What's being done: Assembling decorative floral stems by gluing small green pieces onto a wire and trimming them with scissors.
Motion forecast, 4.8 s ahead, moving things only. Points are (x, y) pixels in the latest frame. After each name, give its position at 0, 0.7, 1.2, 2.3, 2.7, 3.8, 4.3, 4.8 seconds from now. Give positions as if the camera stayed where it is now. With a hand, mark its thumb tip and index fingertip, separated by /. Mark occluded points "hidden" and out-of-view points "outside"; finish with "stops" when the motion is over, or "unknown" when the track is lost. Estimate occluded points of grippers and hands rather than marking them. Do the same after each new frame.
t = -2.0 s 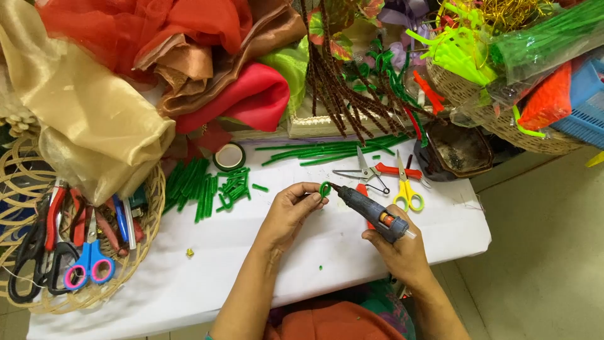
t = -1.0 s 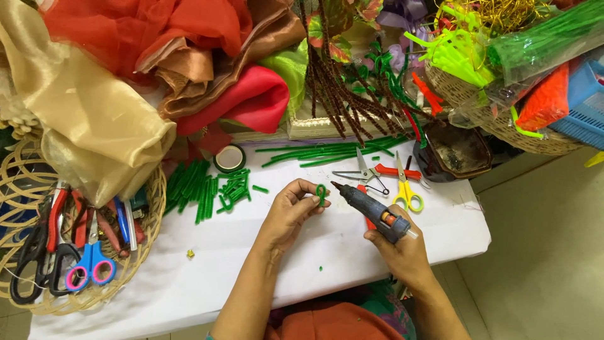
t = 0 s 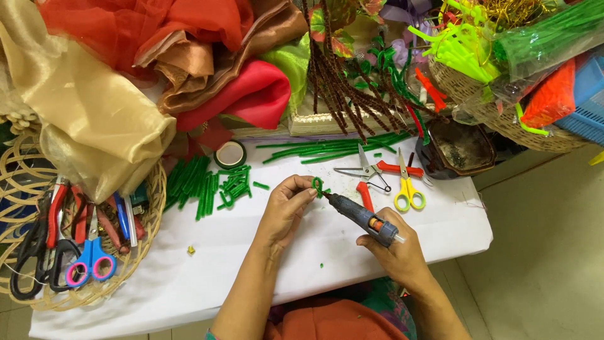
blue-grey hot glue gun: (361, 217) (360, 217) (360, 217) (358, 218) (361, 219) (481, 159) (468, 158) (475, 162)
right hand: (357, 237)/(377, 234) (357, 238)/(371, 230) (358, 241)/(363, 221) (354, 237)/(370, 233) (356, 239)/(376, 236) (472, 176)/(488, 164) (460, 170)/(480, 151) (329, 196)/(324, 190)

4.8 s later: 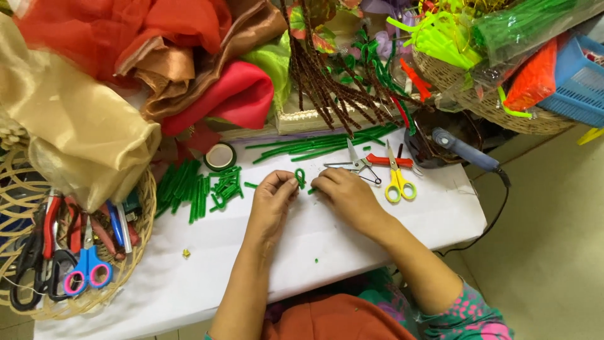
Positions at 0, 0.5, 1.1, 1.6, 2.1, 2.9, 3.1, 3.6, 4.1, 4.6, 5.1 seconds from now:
green pipe-cleaner leaf loop: (300, 177) (316, 189) (313, 183) (296, 182) (294, 182) (298, 180) stops
short green pipe-cleaner piece: (312, 191) (330, 163) (323, 160) (308, 165) (300, 173) (298, 176) (298, 175) hidden hidden hidden hidden
left hand: (296, 180)/(296, 179) (310, 187)/(309, 190) (303, 173)/(304, 173) (282, 171)/(288, 169) (278, 181)/(280, 179) (284, 182)/(286, 182) (285, 181)/(286, 181) (287, 181)/(290, 178) stops
right hand: (319, 192)/(314, 186) (333, 162)/(335, 161) (329, 160)/(329, 160) (315, 166)/(310, 165) (304, 176)/(304, 173) (305, 175)/(307, 172) (305, 176)/(308, 171) (305, 176)/(308, 168) (310, 163)/(312, 162) (315, 175)/(312, 172) (313, 178)/(310, 175)

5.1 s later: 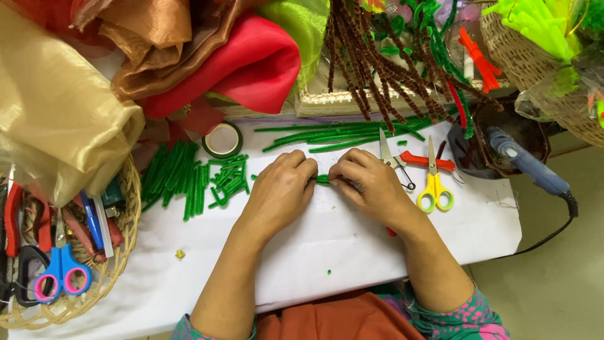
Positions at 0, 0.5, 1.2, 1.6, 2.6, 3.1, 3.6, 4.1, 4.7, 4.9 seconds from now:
yellow-handled scissors: (433, 182) (433, 182) (433, 182) (436, 176) (368, 163) (345, 162) (357, 162) (365, 160) (364, 164) (369, 161)
right hand: (335, 181)/(332, 177) (339, 178)/(335, 177) (359, 173)/(351, 168) (419, 165)/(434, 170) (368, 149)/(376, 147) (342, 154)/(352, 158) (356, 150)/(366, 149) (373, 144)/(380, 147) (368, 149)/(379, 150) (376, 144)/(384, 147)

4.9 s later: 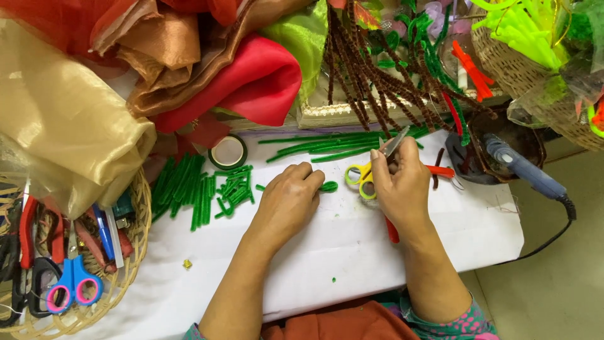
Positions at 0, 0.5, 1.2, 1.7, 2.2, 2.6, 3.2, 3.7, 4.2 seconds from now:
yellow-handled scissors: (369, 169) (340, 180) (342, 181) (346, 179) (342, 178) (350, 175) (356, 171) (360, 173) (354, 172)
right hand: (375, 153)/(382, 155) (338, 171)/(350, 172) (344, 167)/(355, 169) (350, 164)/(360, 164) (342, 171)/(352, 173) (352, 164)/(361, 167) (360, 157)/(370, 158) (365, 157)/(372, 161) (352, 159)/(360, 161)

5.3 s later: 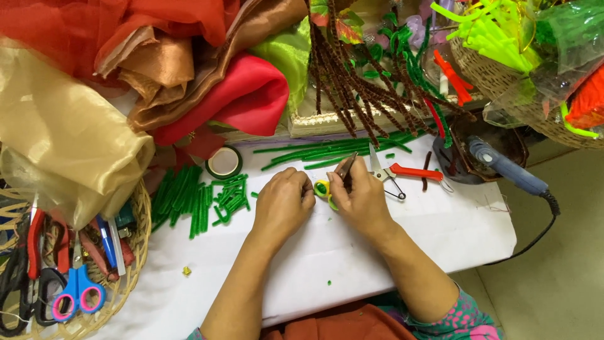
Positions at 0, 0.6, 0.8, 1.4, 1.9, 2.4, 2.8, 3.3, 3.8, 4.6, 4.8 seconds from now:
green pipe-cleaner leaf loop: (321, 189) (322, 189) (319, 183) (321, 183) (336, 188) (337, 187) (341, 187) (332, 175) (335, 188) (334, 187) (339, 191)
yellow-handled scissors: (331, 183) (368, 172) (355, 184) (346, 214) stops
left hand: (306, 192)/(306, 194) (311, 194)/(309, 191) (311, 188)/(307, 187) (310, 183)/(313, 188) (327, 188)/(326, 195) (331, 194)/(333, 200) (334, 193)/(336, 201) (325, 183)/(328, 193) (329, 196)/(329, 206) (326, 191)/(326, 202) (330, 195)/(329, 204)
right hand: (331, 174)/(341, 174) (370, 152)/(364, 148) (346, 173)/(346, 156) (341, 179)/(338, 170) (342, 179)/(339, 180) (342, 174)/(339, 182) (344, 173)/(338, 182) (359, 155)/(342, 160) (337, 188)/(336, 196) (345, 176)/(339, 171) (342, 176)/(343, 177)

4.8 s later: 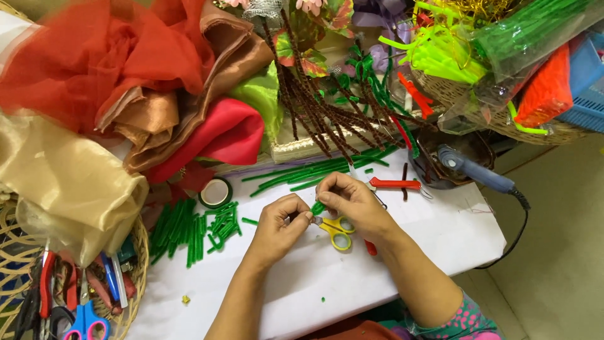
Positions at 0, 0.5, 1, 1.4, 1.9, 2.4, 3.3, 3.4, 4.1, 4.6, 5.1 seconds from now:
green pipe-cleaner leaf loop: (318, 208) (306, 194) (311, 200) (313, 200) (315, 198) (257, 172) (266, 170) (264, 170) (299, 188) (311, 199) (314, 195)
left hand: (310, 212)/(309, 220) (301, 203)/(304, 209) (313, 203)/(316, 211) (318, 206)/(318, 214) (318, 205)/(318, 214) (255, 183)/(260, 188) (263, 180)/(269, 180) (259, 180)/(269, 182) (295, 196)/(301, 202) (312, 202)/(319, 212) (315, 201)/(320, 211)
right hand: (319, 194)/(320, 195) (343, 172)/(347, 179) (313, 195)/(301, 187) (314, 196)/(304, 187) (315, 194)/(303, 185) (302, 199)/(297, 191) (306, 201)/(306, 178) (307, 203)/(307, 182) (314, 192)/(310, 168) (313, 197)/(301, 188) (319, 190)/(307, 180)

